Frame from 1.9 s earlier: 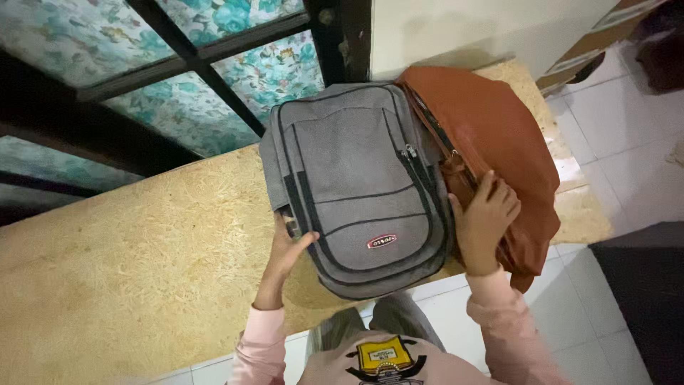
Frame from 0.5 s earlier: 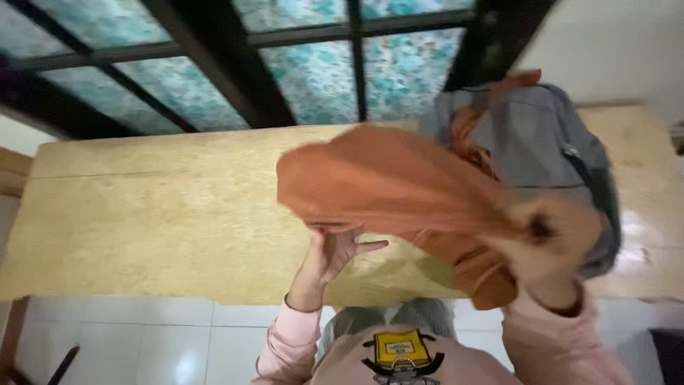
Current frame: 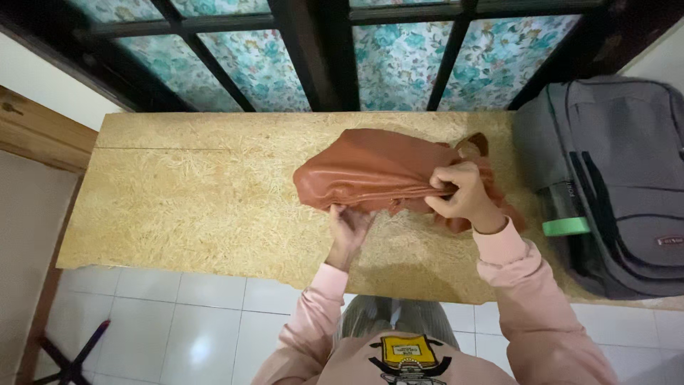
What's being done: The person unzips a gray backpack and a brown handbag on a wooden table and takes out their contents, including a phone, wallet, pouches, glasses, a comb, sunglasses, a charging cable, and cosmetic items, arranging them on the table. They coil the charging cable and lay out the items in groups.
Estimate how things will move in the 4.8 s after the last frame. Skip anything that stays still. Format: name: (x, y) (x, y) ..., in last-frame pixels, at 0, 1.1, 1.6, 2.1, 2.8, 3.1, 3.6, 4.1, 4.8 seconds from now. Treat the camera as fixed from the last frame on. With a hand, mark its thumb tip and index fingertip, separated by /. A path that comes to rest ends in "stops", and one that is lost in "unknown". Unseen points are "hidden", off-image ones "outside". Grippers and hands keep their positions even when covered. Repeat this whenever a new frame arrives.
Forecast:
brown leather handbag: (385, 173) (406, 186) (404, 191) (402, 189) (417, 195) (420, 197) (419, 189) (443, 195) (443, 195)
small olive-gray pouch: hidden hidden hidden hidden (347, 209) (347, 209) (355, 209) (383, 202) (160, 153)
left hand: (340, 198)/(353, 178) (388, 234)/(383, 234) (284, 229)/(280, 235) (323, 216)/(321, 200) (322, 182)/(321, 185) (326, 184)/(325, 183) (325, 164)/(330, 168) (361, 264)/(334, 201) (159, 152)/(166, 156)
right hand: (431, 190)/(450, 189) (396, 231)/(403, 227) (532, 249)/(527, 262) (453, 246)/(449, 232) (453, 223)/(463, 213) (370, 227)/(367, 206) (355, 231)/(360, 191) (393, 204)/(398, 176) (290, 218)/(286, 205)

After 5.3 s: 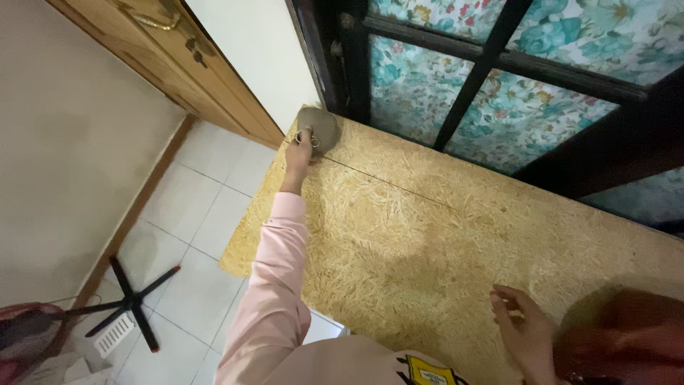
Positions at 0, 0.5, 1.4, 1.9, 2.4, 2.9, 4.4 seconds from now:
brown leather handbag: (628, 340) (628, 340) (572, 322) (584, 325) (626, 348) (626, 348) (601, 331)
maroon wallet: hidden hidden outside outside outside (324, 209) (290, 183)
left hand: (310, 118)/(317, 133) (393, 177)/(359, 149) (602, 305)/(658, 304) (657, 290)/(660, 281) (540, 310)/(546, 300) (315, 198)/(307, 183) (552, 375)/(574, 367)
right hand: (496, 296)/(497, 290) (584, 345)/(582, 355) (653, 374)/outside outside outside (421, 313)/(416, 299) outside

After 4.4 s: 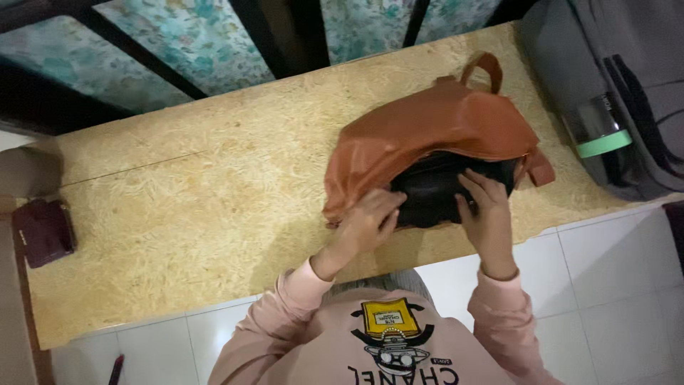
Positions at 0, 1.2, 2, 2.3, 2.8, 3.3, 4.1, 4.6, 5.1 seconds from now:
brown leather handbag: (433, 152) (459, 147) (459, 147) (459, 147) (459, 147) (459, 147) (434, 152) (460, 157) (460, 157)
large black phone: (430, 190) (389, 168) (190, 210) (119, 170) (109, 172) (87, 181) stops
small black phone with colorful wallpaper: hidden hidden hidden hidden hidden hidden (420, 190) (366, 182) (160, 178)
left hand: (394, 214)/(402, 197) (384, 211)/(369, 176) (247, 241)/(204, 198) (192, 180)/(133, 176) (183, 181)/(121, 177) (198, 184)/(142, 181) (373, 197)/(376, 177) (378, 224)/(348, 180) (231, 192)/(179, 173)
right hand: (462, 198)/(463, 179) (420, 179)/(419, 177) (262, 193)/(261, 165) (345, 189)/(343, 173) (494, 167)/(493, 159) (459, 181)/(455, 164) (433, 180)/(434, 169) (415, 176)/(420, 169) (289, 205)/(285, 191)

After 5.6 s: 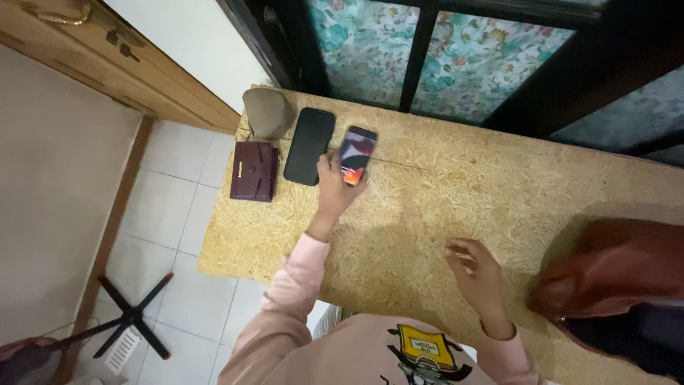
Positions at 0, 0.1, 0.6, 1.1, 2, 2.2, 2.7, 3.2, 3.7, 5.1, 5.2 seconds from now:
brown leather handbag: (620, 289) (620, 289) (620, 289) (620, 289) (620, 289) (620, 289) (585, 264) (603, 269) stops
small black phone with colorful wallpaper: (356, 155) (375, 175) (368, 184) (348, 149) (340, 152) stops
black glasses case: (655, 324) (655, 324) (655, 324) (655, 324) (655, 324) (655, 324) (585, 302) (582, 319) (465, 291) (359, 230) (356, 229)
thin-framed eyeglasses: hidden hidden hidden hidden hidden hidden hidden hidden (465, 280) (345, 251) (346, 249)
left hand: (367, 180)/(342, 146) (369, 203)/(366, 161) (308, 191)/(301, 167) (270, 221)/(255, 207) (277, 225)/(264, 211) (310, 228)/(302, 213) (523, 297)/(532, 290) (531, 342)/(521, 287) (454, 326)/(449, 270) (380, 270)/(360, 240) (377, 270)/(353, 238)
right hand: (448, 251)/(449, 237) (441, 244)/(447, 221) (380, 197)/(380, 190) (352, 155)/(363, 154) (340, 183)/(353, 172) (382, 230)/(383, 216) (601, 330)/(628, 298) (588, 358)/(609, 312) (484, 313)/(498, 284) (361, 259)/(365, 246) (362, 255)/(362, 242)

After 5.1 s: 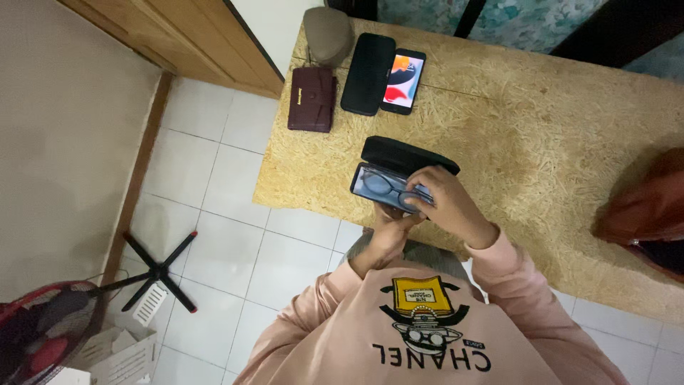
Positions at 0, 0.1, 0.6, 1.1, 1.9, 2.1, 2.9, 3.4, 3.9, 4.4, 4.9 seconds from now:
black glasses case: (401, 176) (397, 176) (342, 179) (360, 178) (347, 184) (311, 188) (309, 195) (309, 194) (296, 194) (304, 195) (304, 195)
thin-framed eyeglasses: (393, 191) (396, 189) (434, 170) (431, 173) (432, 174) (427, 172) (319, 157) (302, 160) (308, 166) stops
left hand: (421, 216)/(401, 187) (418, 216)/(393, 186) (372, 205)/(344, 187) (388, 210)/(358, 185) (351, 191)/(346, 183) (319, 195)/(302, 193) (316, 204)/(289, 208) (316, 206)/(290, 209) (322, 199)/(282, 186) (305, 114)/(276, 72) (270, 121)/(273, 81)
right hand: (407, 201)/(412, 188) (410, 196)/(410, 183) (445, 170)/(445, 161) (437, 162)/(440, 144) (387, 206)/(377, 186) (436, 185)/(436, 155) (331, 178)/(328, 152) (323, 172)/(326, 156) (457, 173)/(458, 165) (548, 220)/(551, 212) (555, 231)/(558, 225)

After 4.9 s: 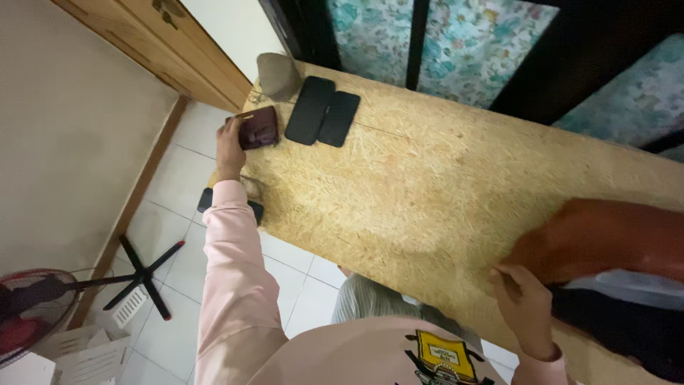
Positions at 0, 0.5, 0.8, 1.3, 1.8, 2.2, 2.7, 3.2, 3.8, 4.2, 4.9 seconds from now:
brown leather handbag: (609, 273) (609, 273) (609, 273) (595, 260) (583, 250) (587, 251) (591, 253) (605, 259) (626, 261) (650, 266) (650, 266)
maroon wallet: (256, 127) (267, 115) (259, 115) stops
dark zippered pouch with strap: hidden hidden hidden hidden hidden (624, 233) (624, 233) (610, 240) (617, 239) (558, 306) (441, 233)
left hand: (242, 143)/(247, 110) (247, 129)/(265, 100) (250, 136)/(240, 109) (510, 282)/(524, 276) (496, 226)/(543, 211) (518, 215)/(582, 199) (516, 211)/(585, 189) (498, 216)/(562, 200) (506, 208)/(566, 188) (481, 213)/(493, 220) (401, 237)/(403, 235)
right hand: (494, 274)/(499, 267) (461, 262)/(461, 252) (520, 266)/(524, 261) (621, 317)/(620, 307) (568, 285)/(596, 255) (652, 276)/outside (616, 261)/(649, 235) (612, 276)/(648, 252) (652, 263)/(664, 262) (603, 305)/(614, 296) (470, 228)/(467, 219)

